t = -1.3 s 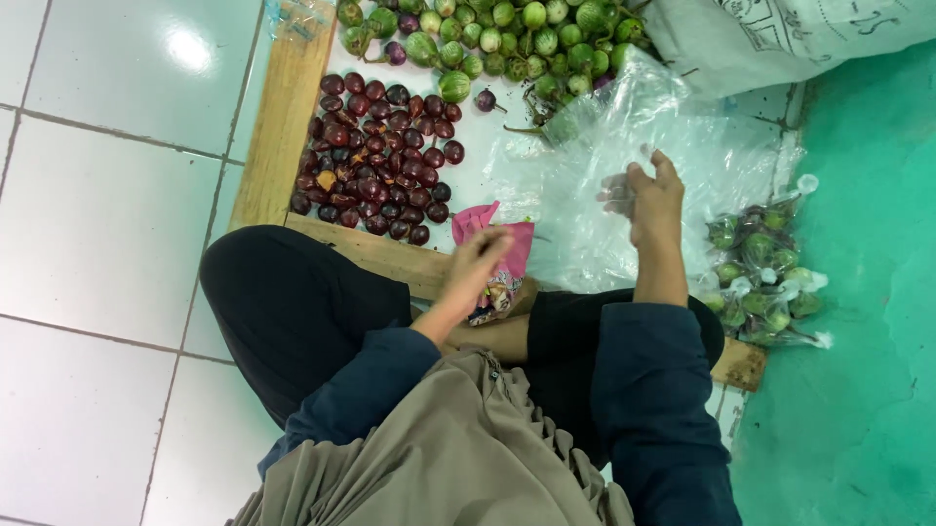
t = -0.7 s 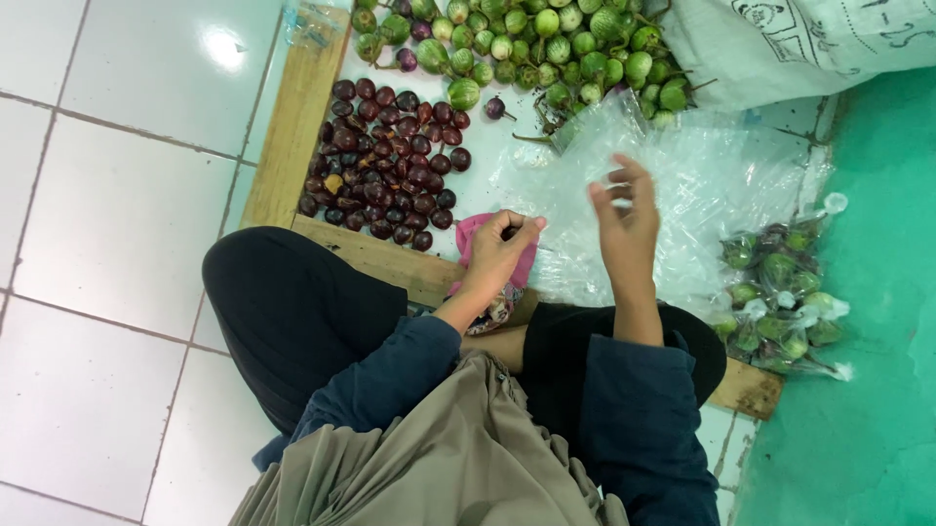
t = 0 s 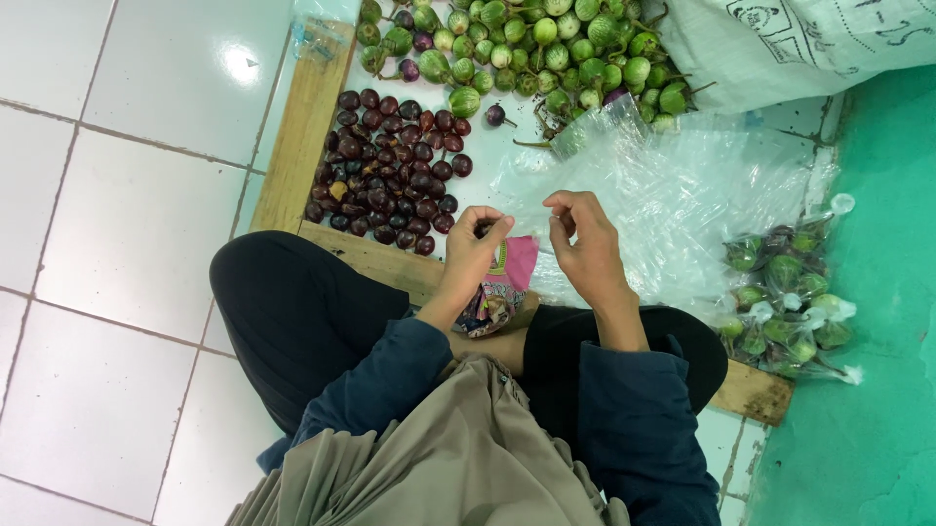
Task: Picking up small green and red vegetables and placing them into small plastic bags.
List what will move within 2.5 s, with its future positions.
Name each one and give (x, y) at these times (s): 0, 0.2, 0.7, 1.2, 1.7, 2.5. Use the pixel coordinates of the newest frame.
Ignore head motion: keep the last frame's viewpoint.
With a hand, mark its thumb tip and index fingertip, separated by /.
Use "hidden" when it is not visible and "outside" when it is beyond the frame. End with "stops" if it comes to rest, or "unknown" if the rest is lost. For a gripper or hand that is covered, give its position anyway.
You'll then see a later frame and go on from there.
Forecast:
small clear plastic bag: (526, 219) (523, 231) (513, 238) (548, 208) (571, 182) (560, 188)
dark red round vegetable: (481, 228) (489, 255) (512, 241) (554, 234) (536, 197) (529, 203)
pink patterned cloth: (497, 282) (497, 282) (497, 282) (497, 282) (497, 282) (482, 270)
left hand: (511, 221)/(504, 221) (496, 228)/(496, 231) (497, 231)/(499, 210) (440, 179)/(451, 161) (465, 180)/(470, 164) (446, 188)/(445, 184)
right hand: (557, 218)/(547, 202) (548, 222)/(539, 203) (525, 237)/(515, 215) (591, 195)/(621, 171) (651, 167)/(671, 156) (477, 272)/(469, 251)

